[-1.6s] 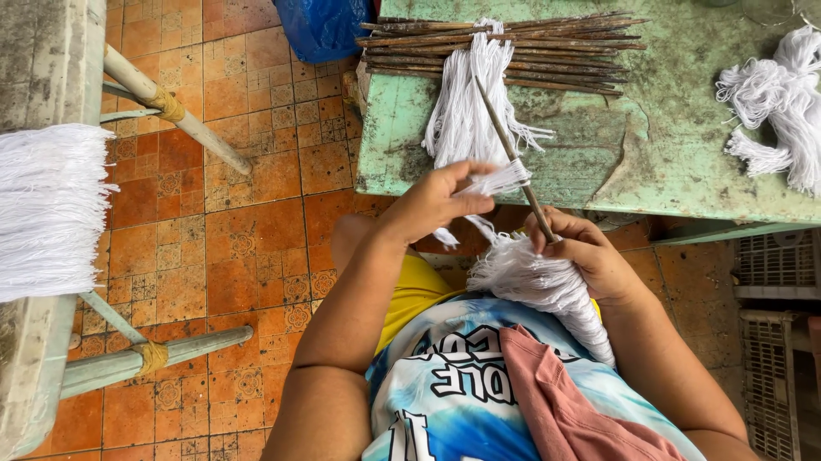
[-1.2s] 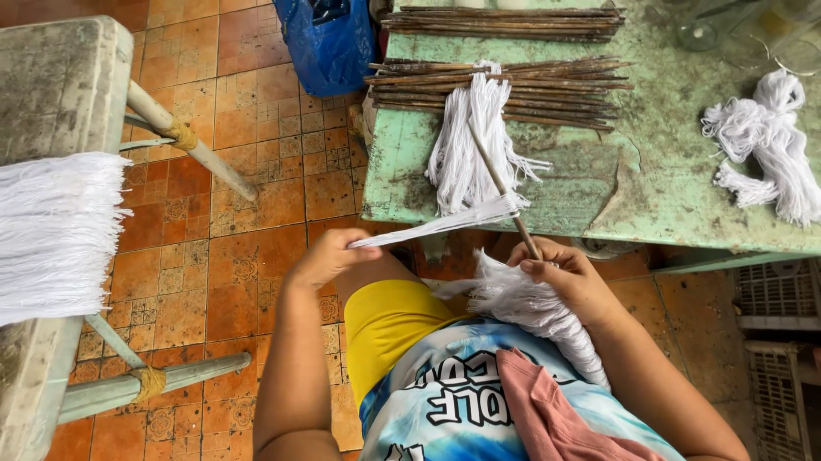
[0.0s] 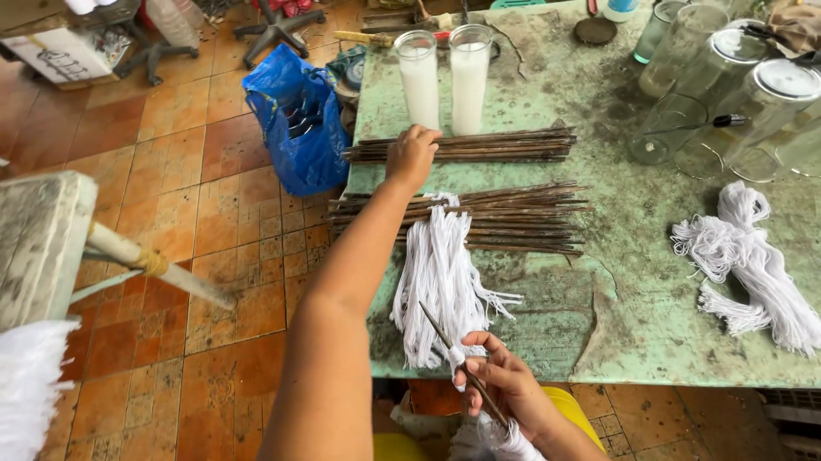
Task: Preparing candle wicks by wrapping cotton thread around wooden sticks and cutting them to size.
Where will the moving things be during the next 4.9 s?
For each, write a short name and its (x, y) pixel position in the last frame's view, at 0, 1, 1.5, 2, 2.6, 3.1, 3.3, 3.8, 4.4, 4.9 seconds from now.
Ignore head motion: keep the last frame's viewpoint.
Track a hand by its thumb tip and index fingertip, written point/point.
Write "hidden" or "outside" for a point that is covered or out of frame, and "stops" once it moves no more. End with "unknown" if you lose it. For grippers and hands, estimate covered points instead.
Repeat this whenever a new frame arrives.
wooden stick loaded with white wicks: (511, 433) outside outside outside outside outside outside outside (385, 398) (158, 418)
long thin wooden stick: (455, 145) (187, 248) (200, 331) (289, 375) (418, 413) (380, 366) (429, 303) (459, 207) hidden hidden
small hank of white cotton thread: (457, 362) (457, 379) (433, 445) (436, 450) (463, 427) (306, 443) (388, 387) (442, 263) hidden hidden
left hand: (435, 147)/(441, 134) (267, 257)/(256, 241) (229, 332)/(225, 315) (297, 373)/(289, 362) (394, 460)/(383, 409) (266, 448)/(286, 400) (350, 329)/(365, 306) (445, 216)/(441, 186) (313, 396)/(322, 377) outside
right hand: (470, 366)/(467, 346) (488, 374)/(442, 348) (494, 433)/(429, 409) (550, 415)/(443, 387) (493, 392)/(445, 374) outside/(415, 447) outside (410, 444)/(420, 447) (368, 385)/(365, 400) (98, 356)/(113, 372)

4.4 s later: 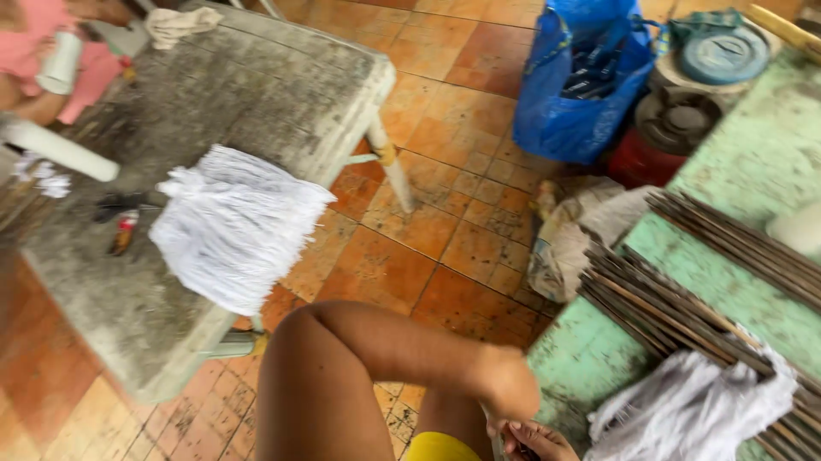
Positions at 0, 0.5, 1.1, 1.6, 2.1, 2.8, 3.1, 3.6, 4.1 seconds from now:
wooden stick loaded with white wicks: (523, 449) (415, 431) (228, 311) (329, 90) outside outside outside outside outside
left hand: (491, 436)/(501, 416) (341, 441)/(336, 411) (75, 332)/(53, 336) (220, 130)/(208, 138) outside outside outside outside outside
right hand: (515, 424)/(503, 431) (400, 342)/(396, 351) (320, 251)/(302, 278) (332, 131)/(324, 41) outside outside outside outside outside

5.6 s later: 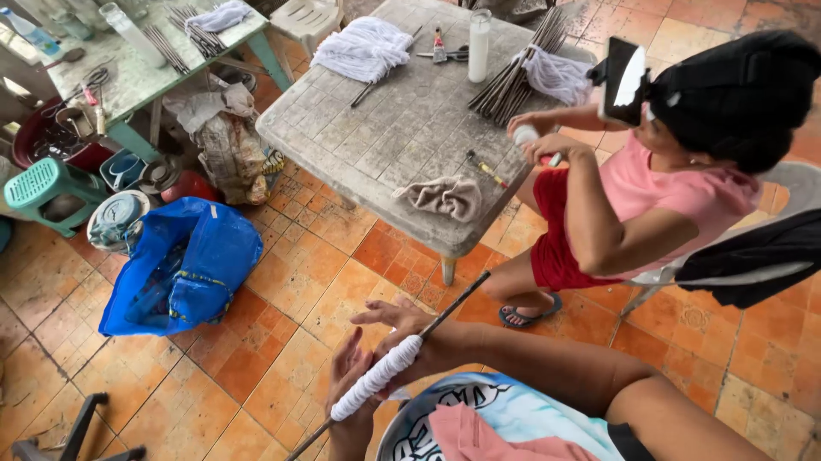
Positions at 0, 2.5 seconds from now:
wooden stick loaded with white wicks: (378, 376) (283, 307)
left hand: (386, 388)/(371, 353) (229, 383)/(214, 355)
right hand: (392, 397)/(380, 368) (288, 322)/(273, 304)

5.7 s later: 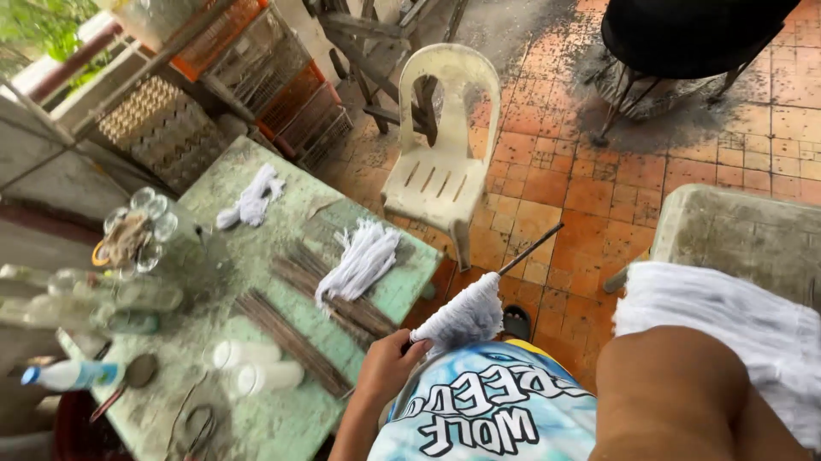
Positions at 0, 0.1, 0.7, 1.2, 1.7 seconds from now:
wooden stick loaded with white wicks: (462, 314) (471, 272) (500, 151) (626, 74) (760, 8)
left hand: (429, 343)/(406, 359) (440, 304)/(422, 318) (474, 164)/(448, 178) (593, 72)/(567, 72) outside

